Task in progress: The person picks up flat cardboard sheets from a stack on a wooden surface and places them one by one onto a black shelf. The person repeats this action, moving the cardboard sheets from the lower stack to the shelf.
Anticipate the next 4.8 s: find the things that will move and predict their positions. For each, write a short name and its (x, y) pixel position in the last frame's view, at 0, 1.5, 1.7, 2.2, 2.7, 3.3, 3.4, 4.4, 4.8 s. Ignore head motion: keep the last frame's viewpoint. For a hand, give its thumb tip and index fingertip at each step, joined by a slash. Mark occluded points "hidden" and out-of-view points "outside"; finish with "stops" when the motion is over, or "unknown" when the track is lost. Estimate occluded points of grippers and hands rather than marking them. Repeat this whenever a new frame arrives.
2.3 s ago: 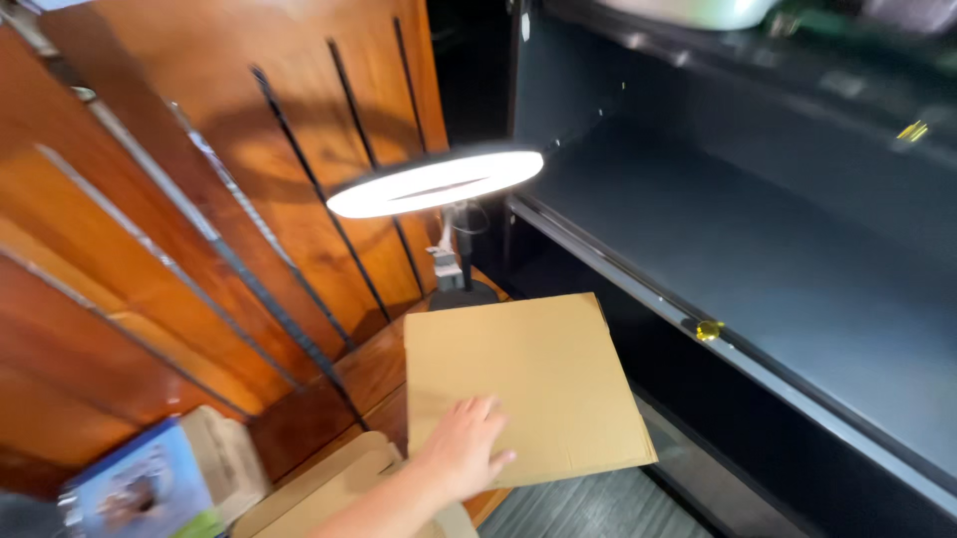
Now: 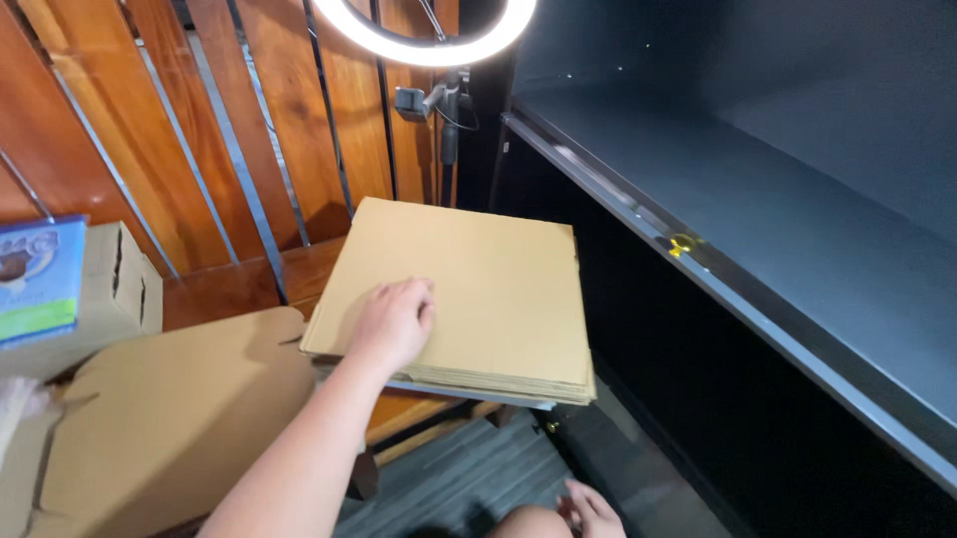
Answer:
left hand: (427, 304)/(430, 307) (429, 310)/(426, 303) (427, 308)/(429, 300) (438, 323)/(435, 298) (426, 323)/(414, 314) (348, 329)/(323, 299) (352, 325)/(322, 296) (317, 323)/(295, 296) (313, 326)/(291, 294)
right hand: (571, 486)/(565, 482) (554, 526)/(565, 529) (562, 527)/(573, 523) outside (590, 452)/(586, 457) (582, 358)/(592, 350) (579, 352)/(595, 337) (546, 353)/(564, 330) (549, 359)/(566, 332)

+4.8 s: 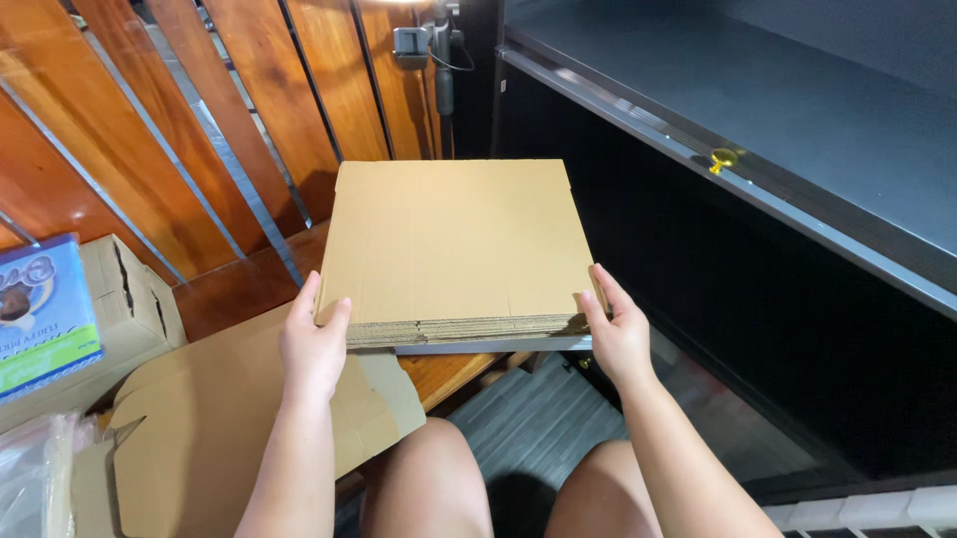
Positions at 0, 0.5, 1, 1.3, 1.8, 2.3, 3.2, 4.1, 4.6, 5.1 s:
flat brown cardboard sheet: (456, 235) (455, 234) (454, 227) (462, 227) (448, 222) (571, 180) (934, 146) (910, 156) (908, 155) (879, 146)
left hand: (344, 302)/(313, 274) (350, 304)/(326, 275) (374, 308)/(330, 267) (384, 314)/(333, 271) (355, 325)/(308, 276) (454, 301)/(408, 241) (761, 158)/(754, 111) (762, 160)/(752, 132) (765, 156)/(749, 134) (736, 157)/(730, 116)
right hand: (587, 295)/(599, 266) (580, 295)/(590, 266) (566, 301)/(591, 258) (564, 307)/(598, 258) (571, 304)/(600, 251) (737, 299)/(787, 232) outside outside outside outside

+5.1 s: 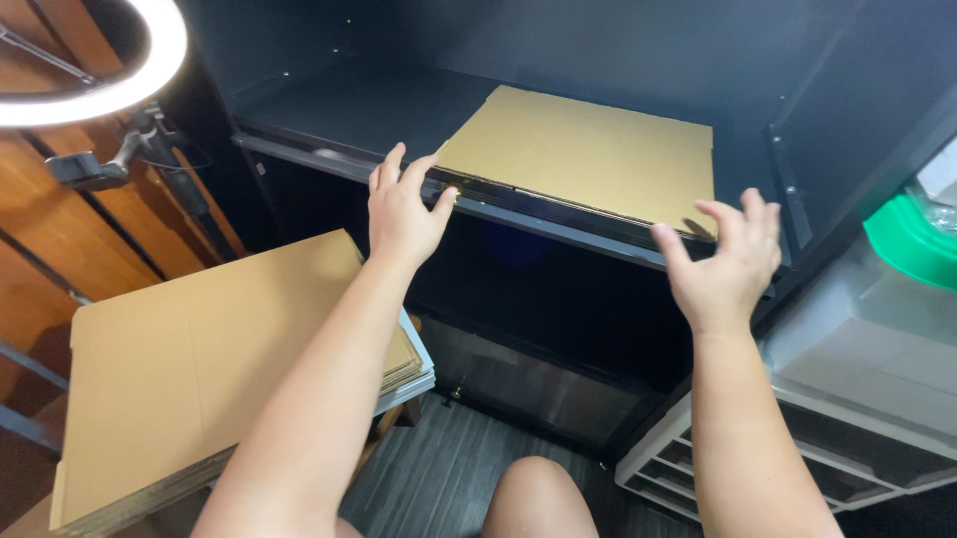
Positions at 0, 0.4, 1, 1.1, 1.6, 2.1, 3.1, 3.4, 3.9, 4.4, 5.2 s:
flat brown cardboard sheet: (217, 356) (217, 356) (217, 356) (217, 356) (217, 356) (217, 356) (217, 356) (212, 358) (206, 356) (203, 353) (177, 351)
left hand: (451, 193)/(433, 161) (298, 284)/(277, 267) (110, 480)/(72, 471) (111, 484)/(71, 473) (177, 492)/(78, 468) (168, 491)/(88, 469) (140, 490)/(86, 467) (111, 484)/(46, 475) (99, 482)/(58, 475) (31, 495)/(37, 470) (52, 505)/(5, 502)
right hand: (657, 233)/(699, 212) (565, 257)/(587, 238) (377, 367)/(383, 324) (374, 373)/(381, 328) (376, 390)/(388, 329) (377, 389)/(392, 337) (387, 365)/(399, 338) (385, 366)/(404, 329) (388, 354)/(405, 326) (386, 341)/(401, 325) (374, 335)/(388, 302)

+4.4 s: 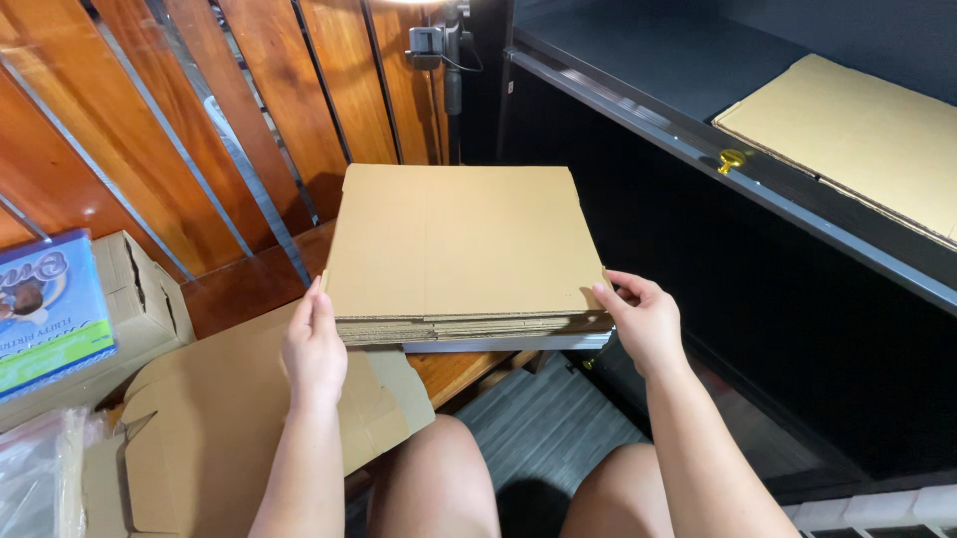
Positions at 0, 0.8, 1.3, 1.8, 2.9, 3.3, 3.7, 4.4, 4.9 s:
flat brown cardboard sheet: (464, 235) (456, 224) (529, 200) (694, 149) (924, 130) (918, 147) (911, 152) (903, 153) (901, 154)
left hand: (322, 294)/(321, 278) (336, 307)/(306, 292) (403, 313)/(366, 250) (551, 228)/(519, 177) (770, 99)/(759, 76) (758, 119)/(751, 100) (747, 129)/(741, 110) (731, 131)/(730, 113) (734, 128)/(737, 116)
right hand: (593, 285)/(608, 276) (599, 275)/(615, 249) (743, 262)/(739, 224) (949, 273)/outside outside outside outside outside outside

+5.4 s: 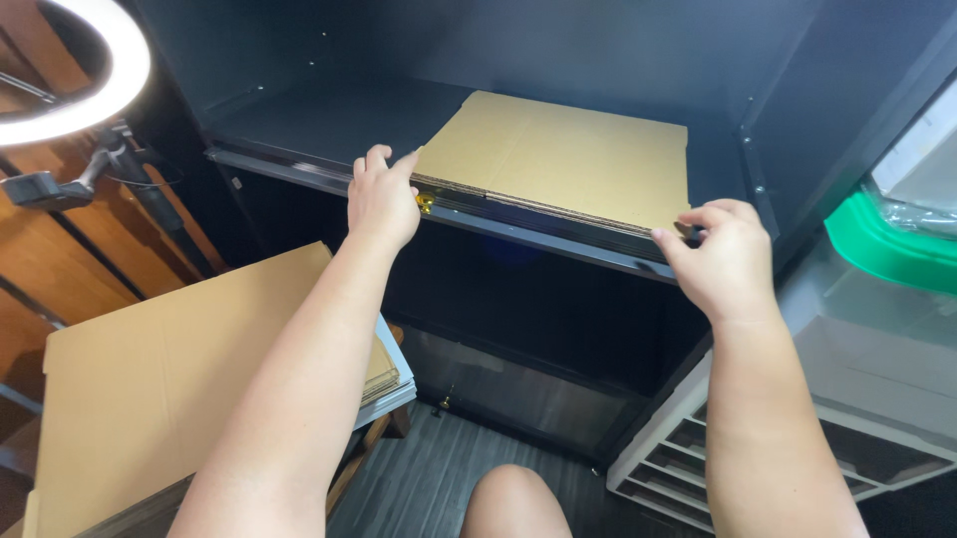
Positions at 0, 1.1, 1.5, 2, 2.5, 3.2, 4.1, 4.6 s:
flat brown cardboard sheet: (187, 368) (187, 368) (187, 368) (252, 348) (249, 350) (246, 349) (239, 349) (213, 328)
left hand: (412, 188)/(412, 157) (55, 521)/(7, 514) (60, 515)/(32, 507) (49, 520)/(34, 509) (33, 519)/(16, 509) (38, 516)/(5, 506) (33, 525)/outside outside
right hand: (663, 234)/(684, 217) (362, 351)/(375, 330) (376, 353)/(387, 341) (379, 355)/(381, 344) (376, 353)/(379, 342) (368, 358)/(376, 344) (367, 357)/(375, 341) (365, 332)/(360, 314)

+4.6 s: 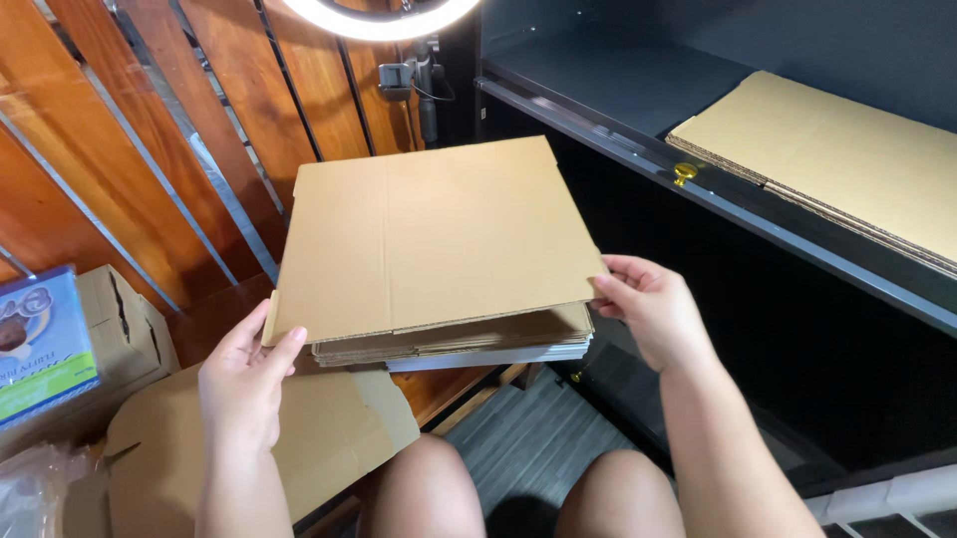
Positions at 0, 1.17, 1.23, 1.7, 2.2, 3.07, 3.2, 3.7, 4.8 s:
flat brown cardboard sheet: (431, 233) (794, 135) (806, 136) (865, 130) (883, 145) (890, 158) (893, 160) (894, 160) (822, 152)
left hand: (298, 331)/(267, 301) (618, 170)/(629, 146) (633, 166)/(640, 135) (695, 135)/(674, 98) (718, 135)/(697, 107) (708, 148)/(692, 128) (707, 152)/(695, 131) (694, 162)/(695, 135) (341, 335)/(322, 323)
right hand: (596, 278)/(590, 260) outside outside outside outside outside outside outside (586, 310)/(591, 296)

